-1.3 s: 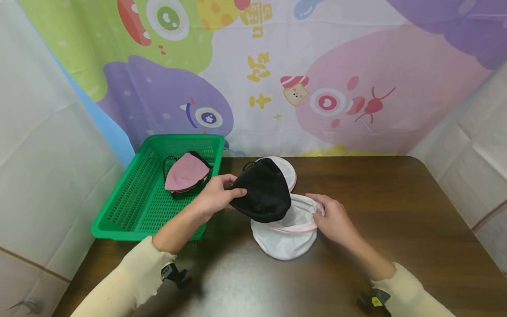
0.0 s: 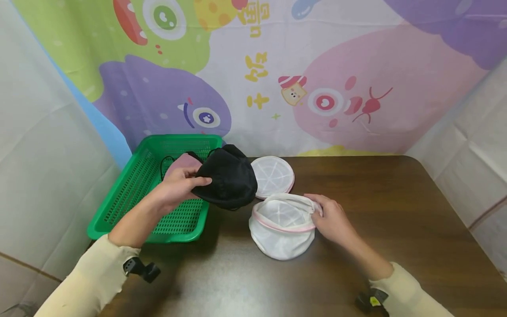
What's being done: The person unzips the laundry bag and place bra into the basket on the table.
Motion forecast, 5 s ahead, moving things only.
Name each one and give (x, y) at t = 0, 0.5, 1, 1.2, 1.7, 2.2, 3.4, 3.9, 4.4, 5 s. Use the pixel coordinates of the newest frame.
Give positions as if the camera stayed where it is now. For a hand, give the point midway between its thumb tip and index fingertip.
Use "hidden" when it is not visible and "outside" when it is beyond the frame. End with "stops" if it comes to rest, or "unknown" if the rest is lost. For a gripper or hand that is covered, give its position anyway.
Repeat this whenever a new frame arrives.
black bra: (227, 178) (209, 175) (190, 172) (183, 171) (180, 174) (179, 173) (180, 177) (181, 177) (181, 188) (179, 194)
left hand: (213, 177) (194, 173) (170, 171) (165, 171) (162, 172) (165, 172) (166, 175) (168, 175) (172, 177) (174, 180)

